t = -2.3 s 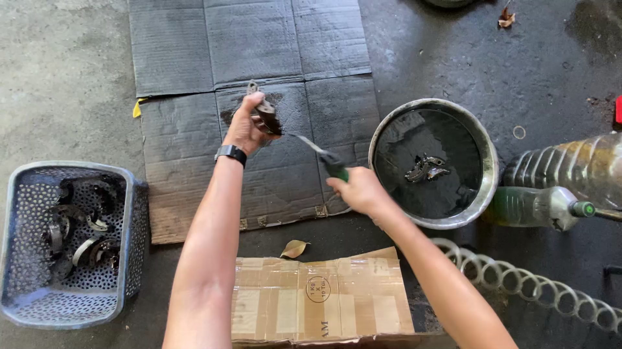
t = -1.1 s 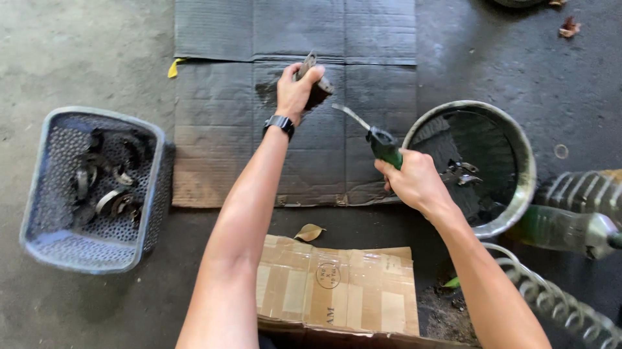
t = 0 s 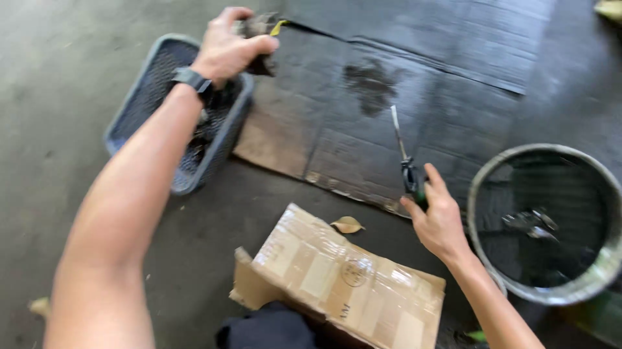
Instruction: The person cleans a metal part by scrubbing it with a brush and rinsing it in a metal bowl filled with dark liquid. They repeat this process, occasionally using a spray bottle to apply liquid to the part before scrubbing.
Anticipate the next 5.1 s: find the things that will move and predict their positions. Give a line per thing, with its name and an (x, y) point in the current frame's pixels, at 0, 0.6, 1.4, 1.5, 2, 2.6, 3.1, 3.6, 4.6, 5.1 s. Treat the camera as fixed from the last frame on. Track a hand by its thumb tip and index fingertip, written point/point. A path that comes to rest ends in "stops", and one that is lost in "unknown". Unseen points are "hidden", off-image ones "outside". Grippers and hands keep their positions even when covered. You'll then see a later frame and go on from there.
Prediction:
green air blow gun: (412, 178) (356, 185) (399, 194) (400, 200) (443, 207) stops
stack of curved metal parts: (259, 44) (168, 108) hidden hidden hidden hidden hidden hidden hidden hidden
stack of oily curved metal parts: hidden hidden hidden hidden hidden hidden hidden (474, 176) (453, 170) (468, 171)
coiled air hose: (500, 283) (462, 256) outside outside stops
left hand: (272, 45)/(253, 15) (137, 32)/(129, 19) (389, 185)/(416, 143) (397, 185)/(423, 145) (442, 186)/(444, 167) (475, 181)/(476, 169) (470, 174)/(468, 166) (479, 170)/(481, 171) (461, 174)/(464, 166) (475, 172)/(478, 167)
right hand: (404, 200)/(416, 185) (360, 205)/(371, 186) (400, 215)/(412, 200) (399, 218)/(410, 200) (495, 207)/(491, 205) (488, 157)/(491, 153) (511, 167)/(521, 156) (514, 162)/(517, 163) (523, 173)/(530, 168) (523, 181)/(527, 175)

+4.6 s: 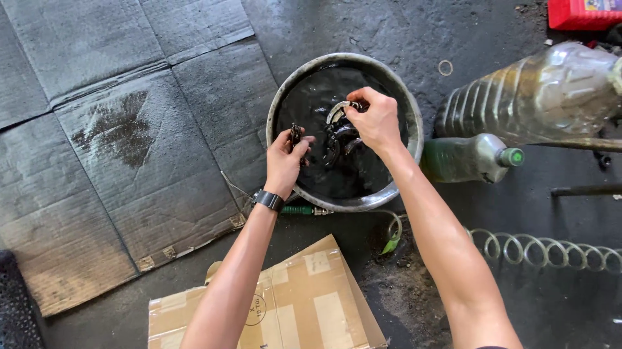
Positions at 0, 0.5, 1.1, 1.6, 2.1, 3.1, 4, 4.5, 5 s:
stack of oily curved metal parts: (297, 142) (306, 136) (310, 139) (299, 139) (305, 139) (306, 144) (304, 145) (302, 140) (314, 125)
left hand: (305, 141)/(304, 130) (310, 134)/(313, 125) (314, 142)/(313, 128) (306, 137)/(304, 127) (312, 139)/(312, 127) (313, 143)/(314, 130) (311, 144)/(311, 131) (310, 140)/(310, 127) (320, 131)/(322, 118)
right hand: (348, 107)/(351, 97) (342, 124)/(343, 115) (341, 98)/(342, 89) (357, 95)/(353, 88) (373, 98)/(370, 92) (334, 99)/(336, 82) (316, 103)/(324, 83) (351, 91)/(352, 79) (328, 114)/(322, 99)

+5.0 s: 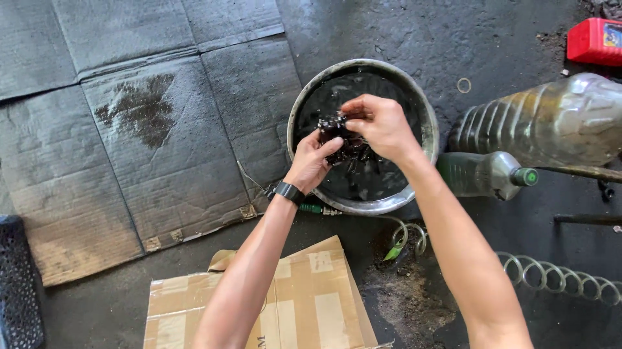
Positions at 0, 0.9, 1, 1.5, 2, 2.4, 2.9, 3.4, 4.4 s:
stack of oily curved metal parts: (333, 134) (323, 136) (324, 138) (323, 143) (323, 145) (324, 144) (345, 146) (329, 146) (323, 143)
left hand: (339, 140)/(342, 127) (332, 136)/(329, 125) (332, 140)/(331, 127) (330, 144)/(328, 132) (329, 146)/(330, 134) (331, 146)/(333, 134) (298, 109)/(353, 127) (331, 139)/(337, 135) (332, 142)/(333, 128)
right hand: (349, 124)/(344, 109) (354, 103)/(351, 94) (341, 113)/(336, 96) (347, 122)/(343, 111) (343, 115)/(341, 103) (373, 104)/(380, 92) (338, 142)/(341, 123) (344, 113)/(345, 97) (385, 110)/(393, 93)

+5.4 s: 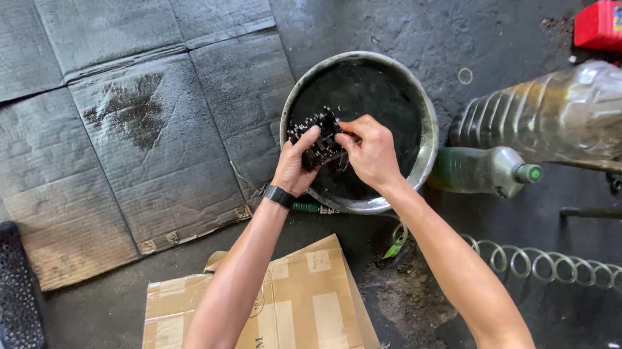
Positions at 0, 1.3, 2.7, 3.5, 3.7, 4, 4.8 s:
stack of oily curved metal parts: (317, 140) (319, 150) (328, 127) (310, 147) stops
left hand: (314, 130)/(321, 123) (311, 137)/(323, 130) (283, 110)/(336, 113) (263, 119)/(319, 118) stops
right hand: (339, 137)/(340, 123) (401, 117)/(397, 112) (308, 151)/(345, 104) (337, 121)/(333, 109) (350, 108)/(349, 107) (350, 113)/(348, 101) (382, 86)/(380, 79)

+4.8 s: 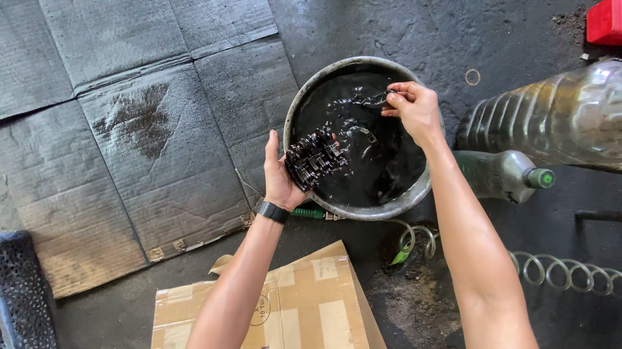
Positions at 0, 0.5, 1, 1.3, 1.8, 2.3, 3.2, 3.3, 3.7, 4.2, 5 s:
stack of oily curved metal parts: (314, 158) (317, 158) (321, 156) (321, 157) (323, 156) (324, 153) (335, 153) (333, 151) (334, 142) (332, 140) (343, 136)
left hand: (270, 131)/(323, 130) (273, 130)/(324, 124) (273, 128)/(324, 122) (274, 129)/(325, 124) (278, 127)/(326, 121) (280, 124)/(328, 118) (285, 121)/(338, 124) (281, 119)/(332, 116) (282, 115)/(332, 109) (277, 113)/(340, 118) (346, 119)/(352, 109)
right hand: (391, 94)/(389, 87) (374, 121)/(373, 119) (394, 127)/(392, 118) (407, 140)/(400, 128) (412, 141)/(408, 134) (423, 105)/(423, 95) (354, 116)/(356, 110) (355, 121)/(360, 108) (364, 127)/(365, 108) (323, 160)/(356, 115) (358, 126)/(339, 125)

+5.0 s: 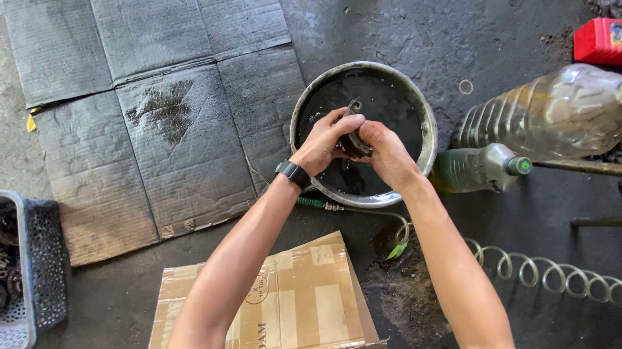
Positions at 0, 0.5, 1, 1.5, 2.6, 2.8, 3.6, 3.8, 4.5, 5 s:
green air blow gun: (306, 202) (306, 202) (306, 202) (283, 184) (272, 210) (244, 188) (241, 156) (235, 156) (228, 143) (224, 141)
stack of oily curved metal parts: (354, 134) (340, 124) (333, 113) (354, 115) (187, 116) (195, 115) (207, 116) (207, 116) (214, 115) (218, 115)
coiled air hose: (535, 272) (535, 272) (535, 272) (517, 264) outside outside outside outside (417, 343) outside
left hand: (357, 117)/(362, 112) (338, 111)/(340, 108) (354, 121)/(327, 95) (370, 143)/(348, 86) (216, 141)/(172, 98) (223, 139)/(181, 95) (231, 141)/(195, 98) (233, 141)/(197, 97) (241, 142)/(189, 81) (249, 141)/(193, 79)
right hand: (368, 124)/(350, 125) (338, 142)/(342, 109) (347, 194)/(350, 187) (308, 204)/(304, 199) (296, 211)/(284, 212) (259, 193)/(264, 203) (251, 169)/(265, 187) (246, 166)/(258, 181) (239, 154)/(248, 167) (237, 147)/(247, 159)

